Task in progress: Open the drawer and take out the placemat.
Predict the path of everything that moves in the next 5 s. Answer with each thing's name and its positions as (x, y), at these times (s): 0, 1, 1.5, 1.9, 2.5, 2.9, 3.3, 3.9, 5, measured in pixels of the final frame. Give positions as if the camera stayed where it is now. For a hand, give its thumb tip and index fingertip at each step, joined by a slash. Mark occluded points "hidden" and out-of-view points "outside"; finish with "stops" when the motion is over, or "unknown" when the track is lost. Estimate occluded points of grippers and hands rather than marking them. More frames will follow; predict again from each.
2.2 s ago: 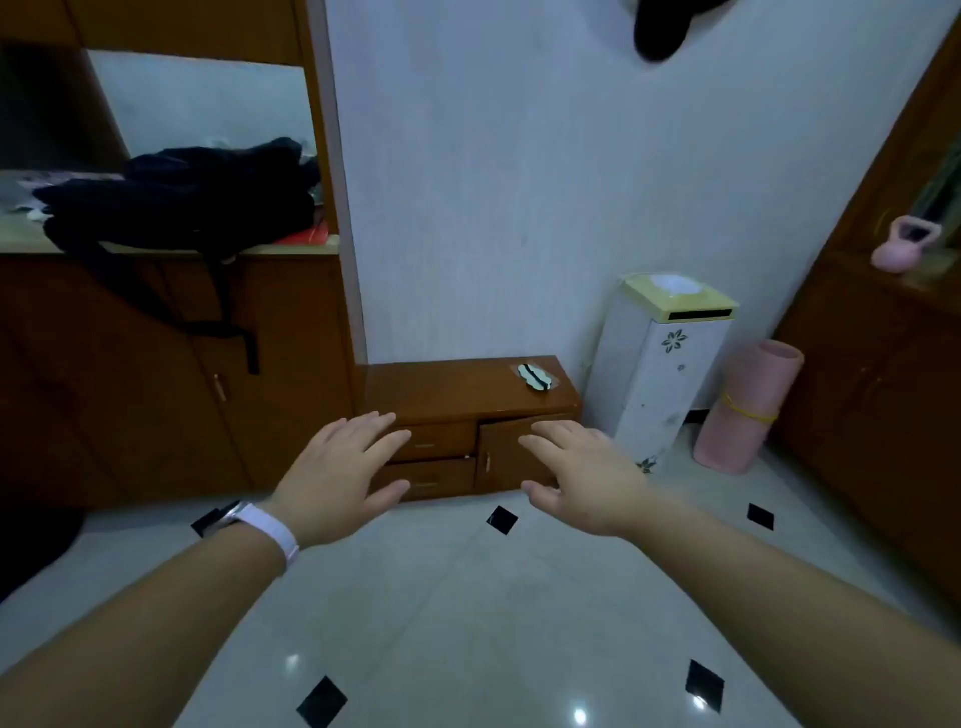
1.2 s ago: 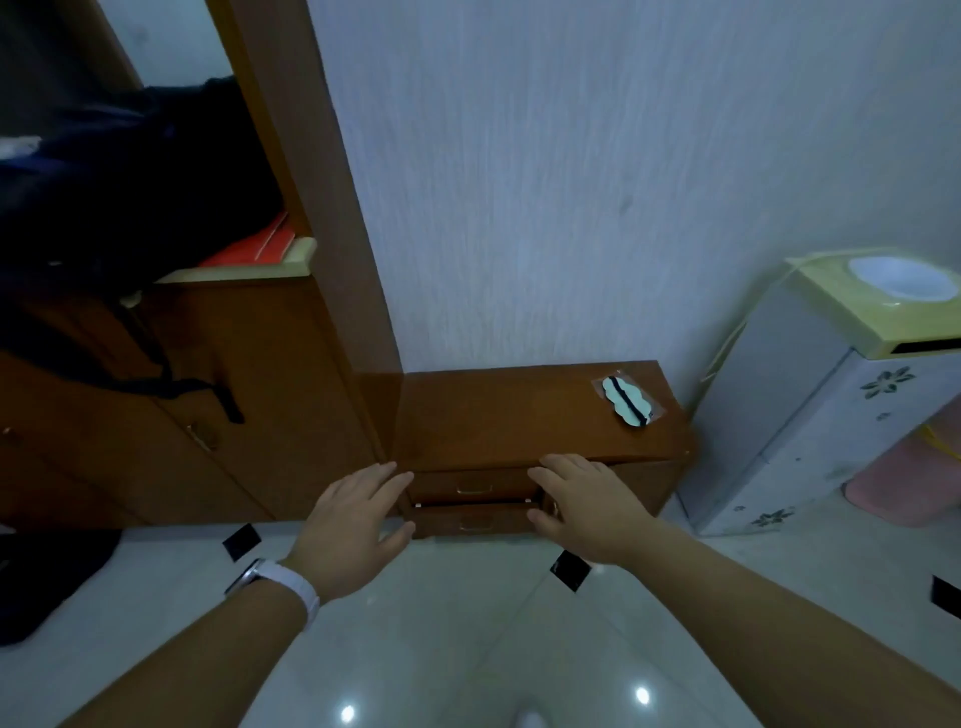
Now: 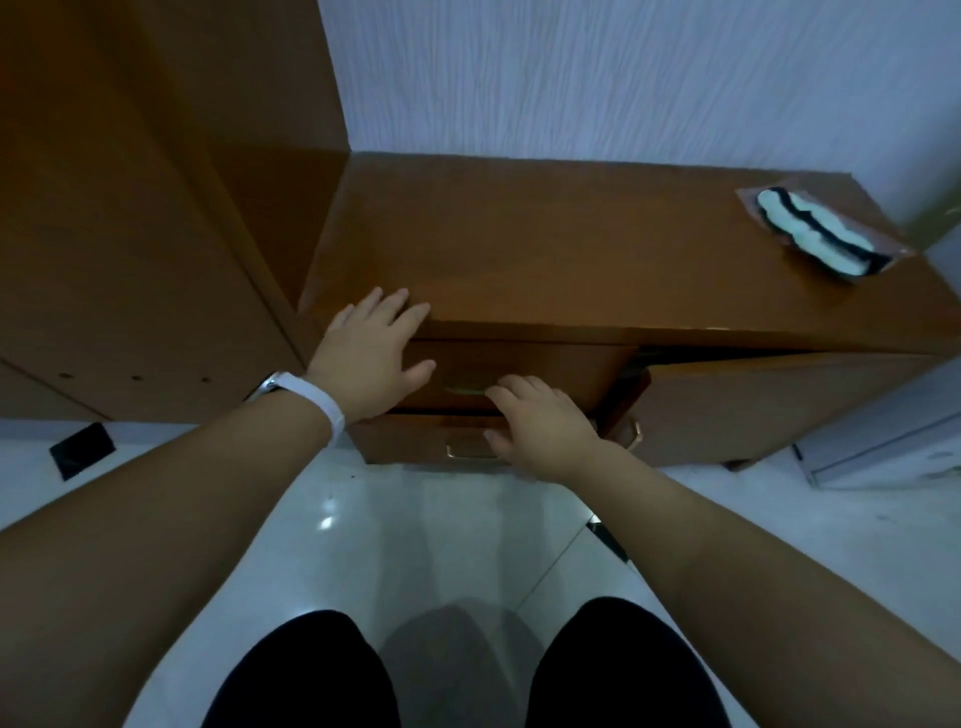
wooden drawer with metal handle: (483, 375) (497, 393) (484, 456) (481, 473) (473, 480) stops
pink-bordered floral placemat: hidden (470, 398) (470, 398) (470, 398) (470, 398) (470, 398) (470, 398) (456, 405) (491, 376)
left hand: (434, 356)/(427, 295) (431, 383)/(426, 298) (439, 379)/(424, 300) (433, 376)/(422, 300) (432, 373)/(426, 308) (417, 434)/(406, 398) (430, 438)/(416, 410) (408, 446)/(400, 430) (426, 438)/(392, 459)
right hand: (486, 428)/(486, 387) (467, 456)/(465, 418) (468, 548)/(474, 529) (471, 570)/(473, 532) (525, 415)/(528, 387) (558, 447)/(563, 419) (570, 463)/(574, 447) (526, 451)/(569, 442) (588, 399)/(602, 357)

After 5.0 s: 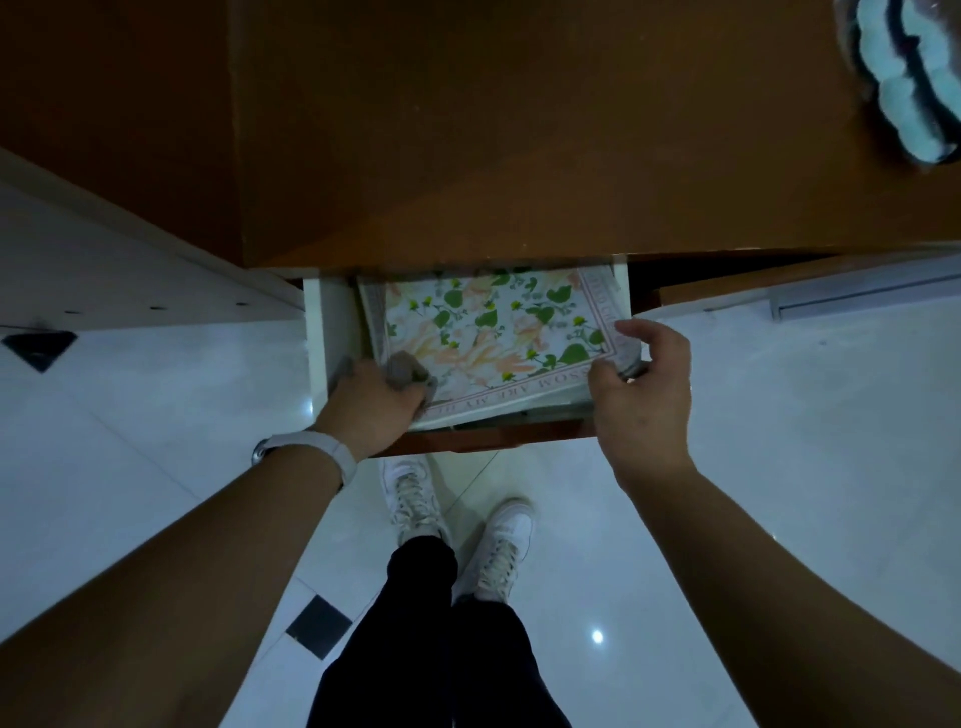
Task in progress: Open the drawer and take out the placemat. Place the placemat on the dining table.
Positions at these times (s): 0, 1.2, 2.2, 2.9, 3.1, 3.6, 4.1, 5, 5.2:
pink-bordered floral placemat: (493, 333) (491, 390) hidden hidden hidden hidden hidden hidden hidden
left hand: (426, 384)/(392, 397) (410, 434)/(380, 420) unknown
right hand: (597, 361)/(618, 325) (619, 411)/(632, 391) unknown

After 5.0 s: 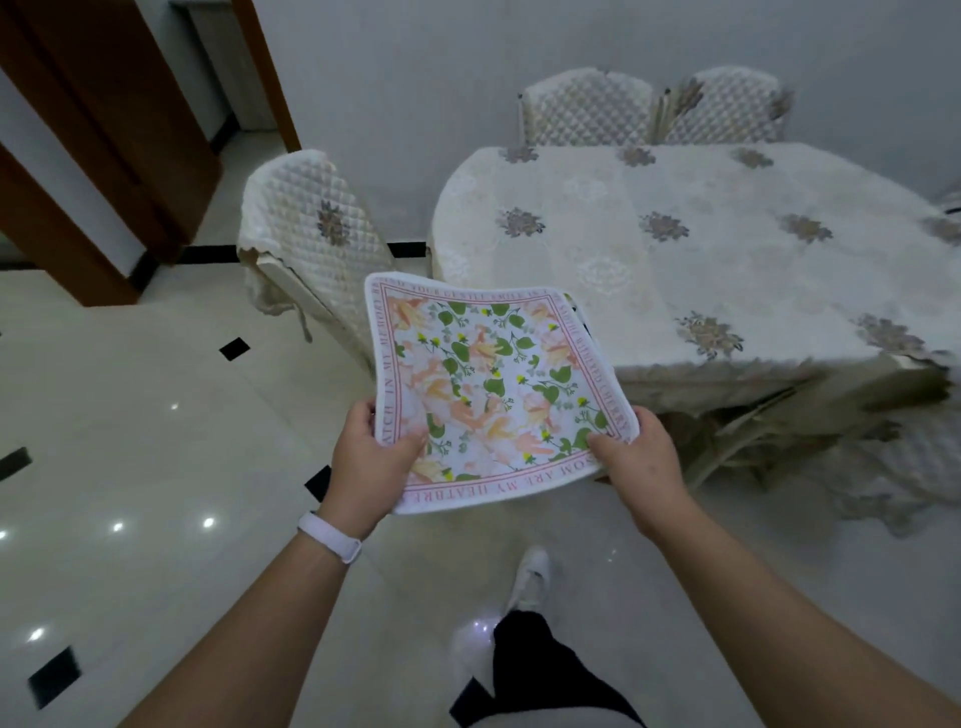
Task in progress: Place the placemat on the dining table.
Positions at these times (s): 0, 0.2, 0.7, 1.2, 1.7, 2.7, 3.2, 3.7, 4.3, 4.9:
pink-bordered floral placemat: (490, 387) (488, 327) (504, 229) (504, 199) (547, 223) (560, 258) (570, 259) (581, 260) (640, 289) (902, 467)
left hand: (421, 427)/(400, 408) (431, 354)/(414, 339) (459, 246)/(443, 233) (462, 209)/(456, 199) (506, 222)/(502, 215) (520, 225)/(518, 222) (529, 240)/(536, 235) (543, 238)/(553, 230) (595, 258)/(607, 249) (814, 387)/(837, 382)
right hand: (595, 435)/(605, 413) (573, 365)/(582, 349) (574, 267)/(582, 259) (558, 237)/(567, 231) (584, 262)/(596, 257) (609, 289)/(616, 300) (626, 291)/(625, 293) (625, 304)/(623, 304) (694, 355)/(694, 353) outside

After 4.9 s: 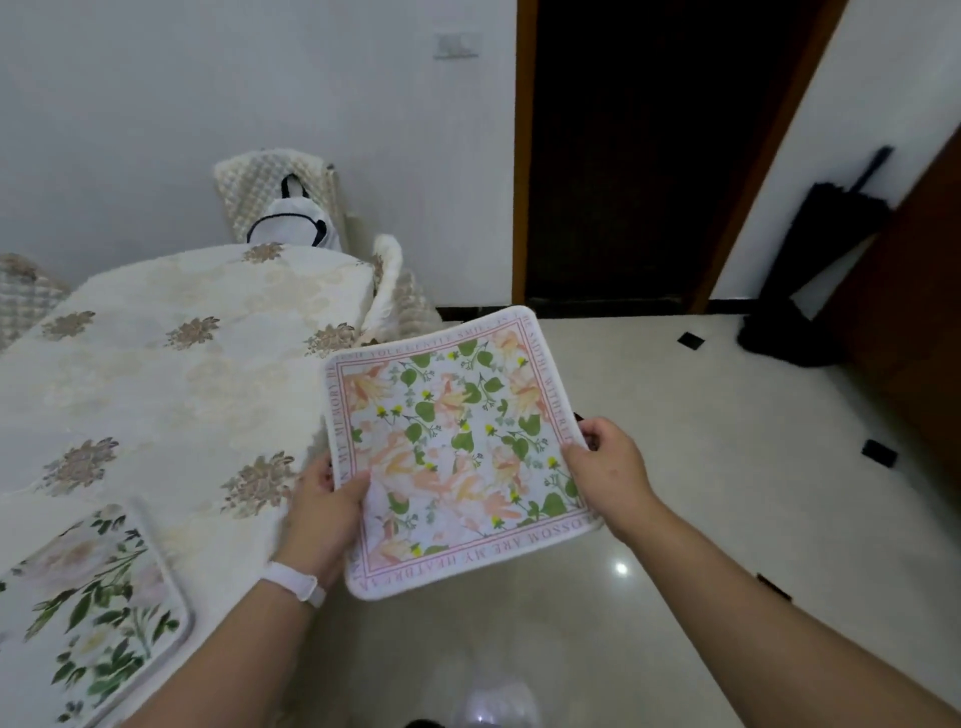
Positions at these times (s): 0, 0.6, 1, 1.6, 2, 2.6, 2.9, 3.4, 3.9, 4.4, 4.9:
pink-bordered floral placemat: (453, 450) (537, 337) (499, 250) (499, 202) (483, 173) (396, 157) (355, 157) (296, 167) (276, 184) (234, 225) (222, 251)
left hand: (367, 472)/(369, 453) (473, 350)/(472, 342) (451, 263)/(453, 253) (457, 218)/(457, 214) (444, 190)/(439, 188) (365, 178)/(361, 177) (327, 179)/(322, 179) (283, 190)/(278, 194) (273, 206)/(267, 207) (223, 254)/(216, 257) (204, 281)/(199, 277)
right hand: (568, 443)/(562, 438) (628, 354)/(624, 351) (570, 269)/(568, 268) (555, 210)/(553, 210) (527, 175)/(526, 174) (435, 154)/(433, 153) (390, 150)/(388, 151) (316, 161)/(315, 161) (286, 185)/(285, 184) (258, 219)/(257, 217) (258, 244)/(256, 243)

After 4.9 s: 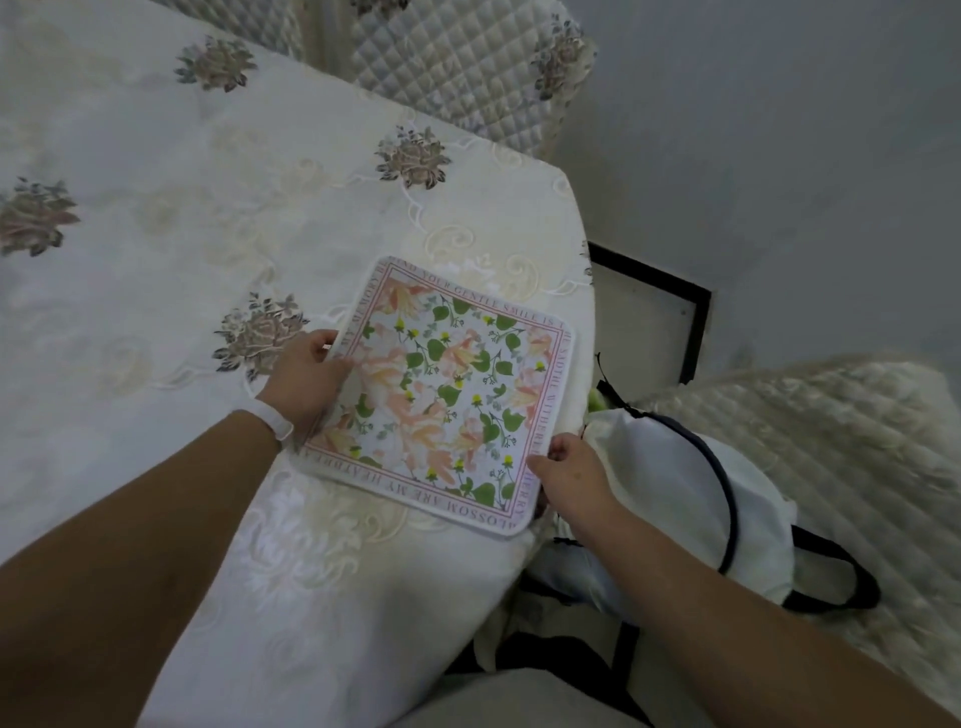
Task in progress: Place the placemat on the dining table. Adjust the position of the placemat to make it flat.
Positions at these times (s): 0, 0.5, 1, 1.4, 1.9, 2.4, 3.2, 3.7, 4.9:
left hand: (352, 354)/(363, 343) (342, 361)/(329, 331) (446, 380)/(453, 345) (463, 324)/(459, 282) (400, 339)/(370, 293) (429, 442)/(424, 390) (343, 508)/(318, 456) (361, 663)/(338, 600) outside
right hand: (533, 459)/(534, 455) (540, 449)/(546, 452) (455, 414)/(459, 370) (480, 332)/(486, 294) (521, 347)/(550, 311) (438, 460)/(452, 409) (525, 511)/(537, 451) (494, 591)/(484, 535) outside

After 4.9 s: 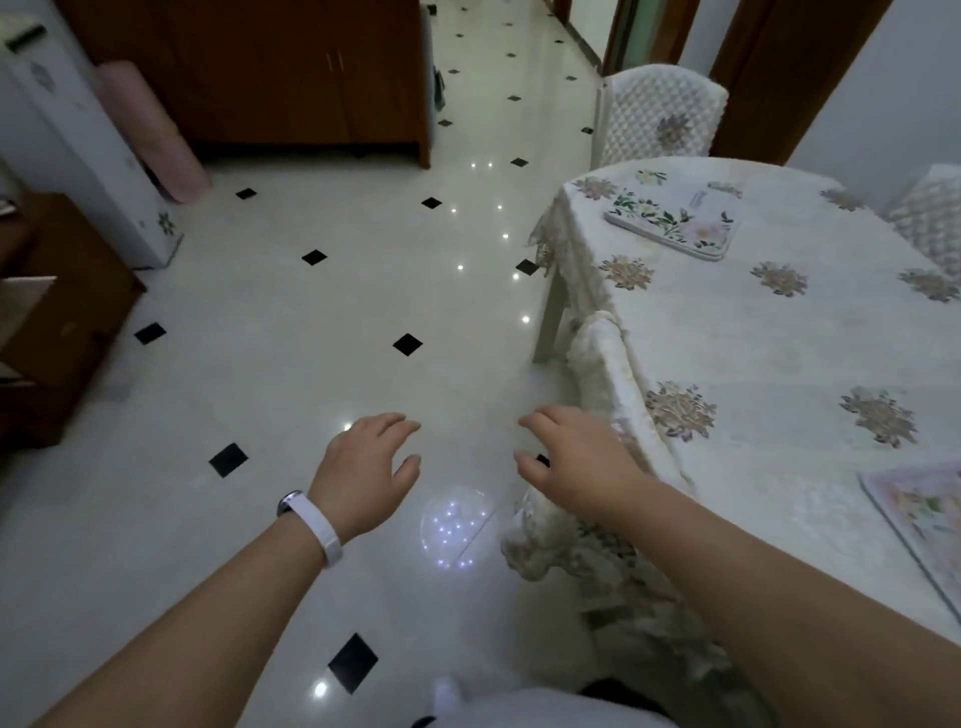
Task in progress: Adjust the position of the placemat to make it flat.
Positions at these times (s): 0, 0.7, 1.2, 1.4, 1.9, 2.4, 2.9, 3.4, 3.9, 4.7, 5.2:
white "Beautiful" flower placemat: (676, 213) (676, 213) (676, 213) (676, 213) (676, 213) (676, 213) (676, 213) (676, 213) (668, 214) (663, 209) (651, 209)
left hand: (415, 455)/(412, 430) (377, 300)/(371, 297) (421, 200)/(418, 203) (440, 180)/(439, 186) (476, 115)/(484, 123) (549, 124)/(557, 133) (629, 124)/(634, 135) (663, 147)/(670, 160) (673, 168)/(685, 177) (674, 166)/(682, 171) (669, 172)/(678, 174)
right hand: (516, 450)/(519, 417) (442, 295)/(448, 297) (483, 210)/(486, 207) (495, 193)/(501, 191) (524, 136)/(539, 140) (588, 154)/(604, 159) (656, 162)/(671, 170) (663, 188)/(677, 202) (652, 205)/(660, 225) (647, 204)/(652, 209) (631, 194)/(635, 200)

